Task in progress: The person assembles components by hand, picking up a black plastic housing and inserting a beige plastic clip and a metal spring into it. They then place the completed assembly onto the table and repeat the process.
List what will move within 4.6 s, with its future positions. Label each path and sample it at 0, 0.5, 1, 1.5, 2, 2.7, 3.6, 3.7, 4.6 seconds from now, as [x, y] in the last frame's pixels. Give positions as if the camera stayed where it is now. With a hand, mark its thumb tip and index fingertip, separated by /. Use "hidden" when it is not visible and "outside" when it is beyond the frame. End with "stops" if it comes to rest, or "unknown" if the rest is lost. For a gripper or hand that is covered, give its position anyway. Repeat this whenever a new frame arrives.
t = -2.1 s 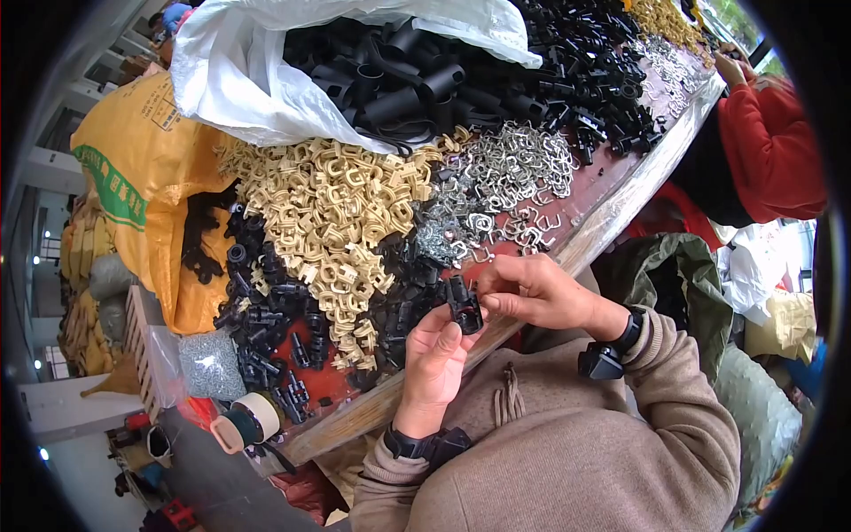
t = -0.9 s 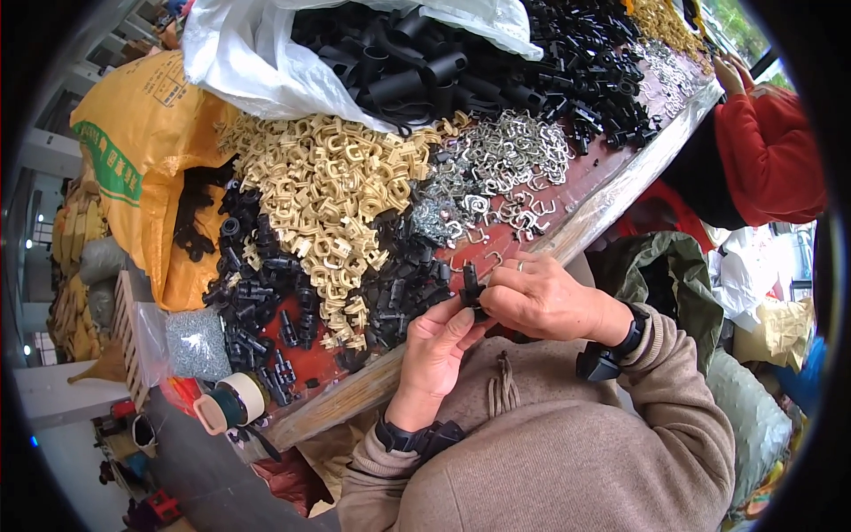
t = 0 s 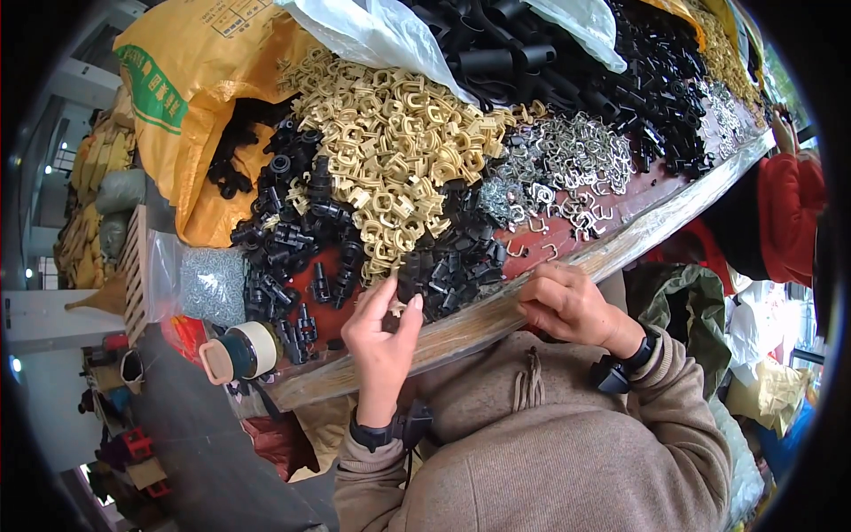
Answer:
black plastic housing: [398, 303] [463, 294] [480, 297] [492, 309] [426, 296] [431, 277] [478, 293] [474, 295] [462, 291]
beige plastic clip: hidden [486, 302] [497, 307] [495, 310] [428, 309] [435, 286] hidden hidden [466, 299]
left hand: [413, 300]/[394, 274] [452, 309]/[465, 285] [471, 316]/[474, 289] [477, 319]/[485, 300] [424, 316]/[431, 297] [434, 297]/[422, 274] [472, 306]/[480, 281] [469, 303]/[479, 281] [452, 302]/[459, 281]
right hand: [522, 309]/[529, 300] [495, 314]/[493, 296] [508, 309]/[510, 297] [500, 299]/[510, 300] [482, 285]/[486, 273] [467, 305]/[467, 291] [492, 303]/[483, 270] [488, 309]/[479, 277] [512, 82]/[495, 47]

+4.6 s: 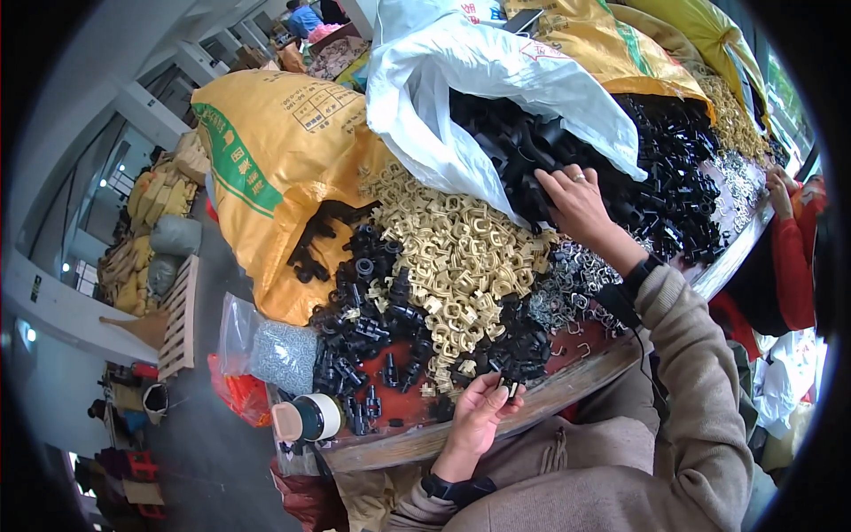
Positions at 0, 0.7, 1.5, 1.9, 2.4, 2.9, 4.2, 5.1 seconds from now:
black plastic housing: [509, 382] [523, 380] [520, 384] [518, 383] [547, 402] [545, 409] [552, 397] hidden
beige plastic clip: [512, 388] [520, 388] [516, 393] [513, 390] [536, 405] [542, 407] hidden hidden
black cylindrical sleeve: hidden [564, 380] [568, 385] [578, 387] [577, 403] [572, 408] stops
left hand: [501, 390]/[507, 373] [511, 391]/[516, 372] [509, 396]/[515, 376] [508, 393]/[513, 374] [538, 412]/[541, 393] [546, 414]/[547, 399] [558, 416]/[547, 369] [557, 410]/[544, 365]
right hand: [554, 202]/[541, 171] [566, 393]/[552, 356] [554, 404]/[552, 341] [565, 415]/[556, 351] [566, 437]/[559, 385] [576, 447]/[560, 380] [597, 436]/[548, 374] [605, 394]/[555, 379]

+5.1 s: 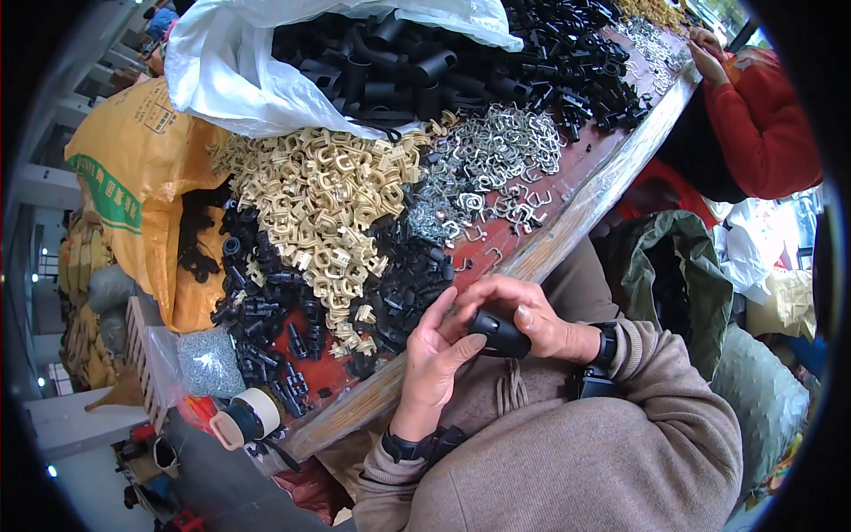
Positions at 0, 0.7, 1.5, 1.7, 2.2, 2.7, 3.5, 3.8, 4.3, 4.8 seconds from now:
black plastic housing: [315, 340] [319, 336] [300, 358] [333, 346] [417, 316] [435, 323] [429, 320] [437, 315] [455, 321] [454, 318]
left hand: [482, 338]/[456, 286] [327, 339]/[306, 325] [281, 364]/[278, 338] [304, 356]/[312, 328] [411, 330]/[408, 295] [457, 321]/[445, 305] [447, 316]/[449, 312] [437, 312]/[451, 296] [442, 327]/[455, 300] [453, 332]/[463, 304]
right hand: [527, 314]/[465, 304] [656, 250]/[662, 235] [485, 225]/[485, 220] [484, 224]/[488, 219] [482, 303]/[478, 296] [463, 315]/[456, 296] [461, 321]/[466, 317] [466, 319]/[471, 314] [473, 332]/[463, 324] [475, 334]/[472, 325]

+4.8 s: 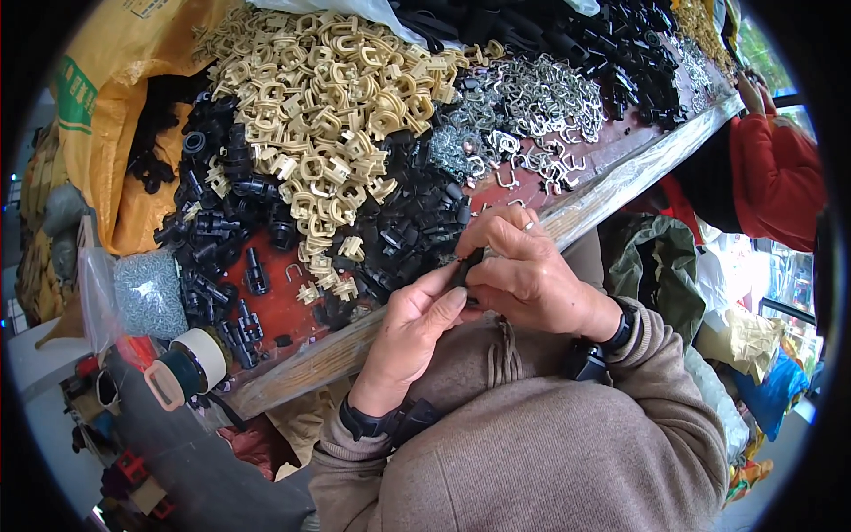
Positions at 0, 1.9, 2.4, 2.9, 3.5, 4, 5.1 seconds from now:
black plastic housing: [468, 271] [412, 263] [449, 257] [443, 256] [438, 247] [442, 246] [467, 243]
U-shaped metal spring: hidden hidden [520, 204] [481, 266] [472, 245] [482, 251] hidden
left hand: [464, 289]/[473, 257] [402, 287]/[402, 246] [435, 286]/[440, 241] [426, 287]/[449, 245] [431, 279]/[439, 235] [432, 276]/[444, 238] [460, 269]/[471, 244]
right hand: [487, 295]/[488, 284] [561, 166]/[568, 160] [532, 195]/[532, 206] [495, 266]/[493, 273] [483, 249]/[484, 260] [493, 243]/[496, 253] [493, 268]/[493, 260]

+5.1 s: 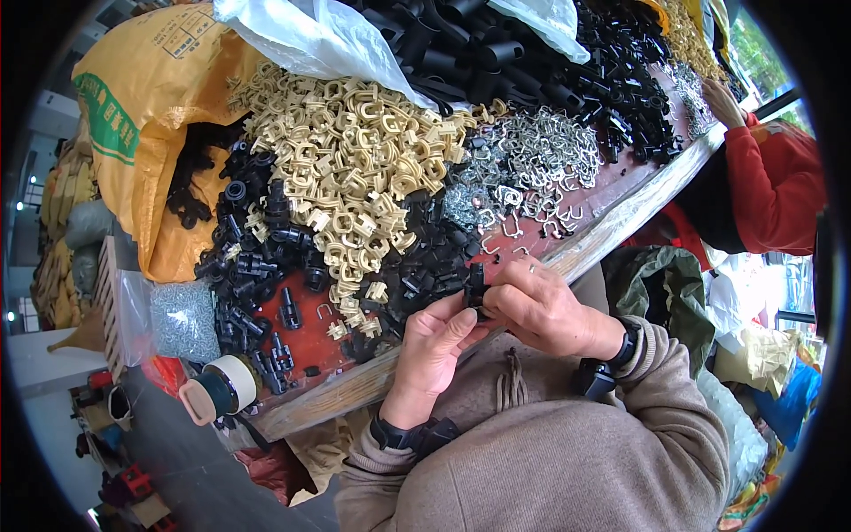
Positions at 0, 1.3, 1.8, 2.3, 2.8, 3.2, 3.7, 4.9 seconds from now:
black plastic housing: [475, 289] [411, 307] [444, 325] [438, 307] [448, 304] [449, 292] [416, 298] [399, 319]
beige plastic clip: hidden [396, 290] [432, 305] [450, 325] [453, 312] [450, 298] [415, 308] [404, 320]
left hand: [468, 311]/[479, 289] [411, 322]/[392, 294] [441, 344]/[425, 310] [435, 325]/[440, 296] [437, 314]/[444, 290] [446, 305]/[455, 288] [413, 316]/[422, 295] [404, 325]/[401, 306]
right hand: [498, 310]/[496, 302] [442, 290]/[448, 286] [445, 296]/[435, 297] [461, 322]/[451, 311] [459, 309]/[461, 302] [458, 293]/[465, 277] [474, 270]/[471, 261] [467, 273]/[451, 263]

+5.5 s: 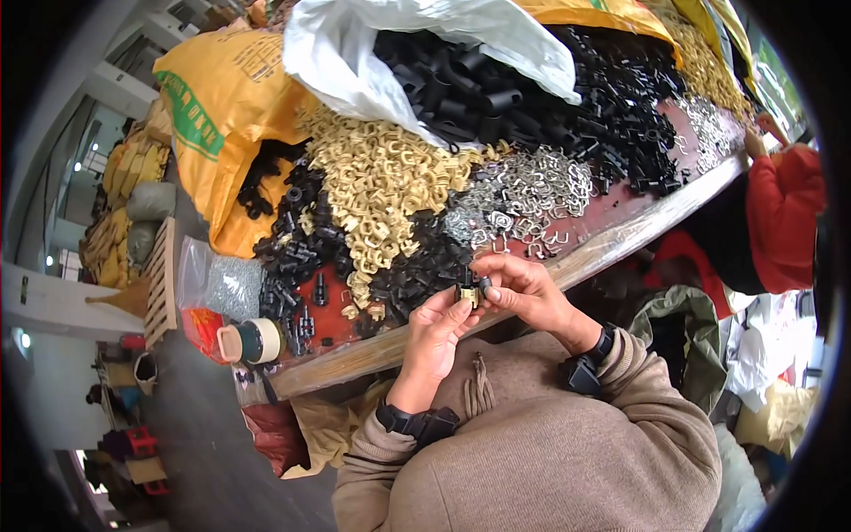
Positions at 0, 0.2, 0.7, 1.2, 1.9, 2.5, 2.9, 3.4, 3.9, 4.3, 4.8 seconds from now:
black plastic housing: [468, 287] [482, 279] [500, 266] [491, 276] [474, 282] [478, 282] [439, 273] [453, 292] [460, 297] [453, 297] [454, 286]
beige plastic clip: [468, 297] [482, 290] [498, 277] [487, 284] [472, 293] [474, 290] [439, 280] [457, 294] [459, 296] hidden hidden
black cylindrical sleeve: hidden hidden hidden hidden [571, 142] [585, 120] [524, 231] [483, 288] [479, 295] [482, 307] [480, 299]
small black plastic button: [484, 283] [499, 278] [515, 272] [493, 278] hidden hidden hidden hidden hidden hidden hidden
left hand: [466, 302]/[471, 287] [479, 294]/[483, 279] [494, 278]/[499, 265] [479, 286]/[490, 275] [459, 290]/[476, 288] [465, 292]/[474, 277] [432, 275]/[440, 259] [459, 294]/[461, 282] [462, 296]/[466, 284] [458, 297]/[454, 274] [474, 313]/[455, 268]
right hand: [489, 293]/[476, 273] [505, 288]/[491, 268] [525, 273]/[521, 269] [493, 287]/[493, 263] [572, 153]/[572, 133] [595, 124]/[598, 100] [529, 193]/[500, 200] [477, 263]/[468, 271] [473, 271]/[465, 268] [501, 325]/[444, 280] [502, 323]/[451, 262]

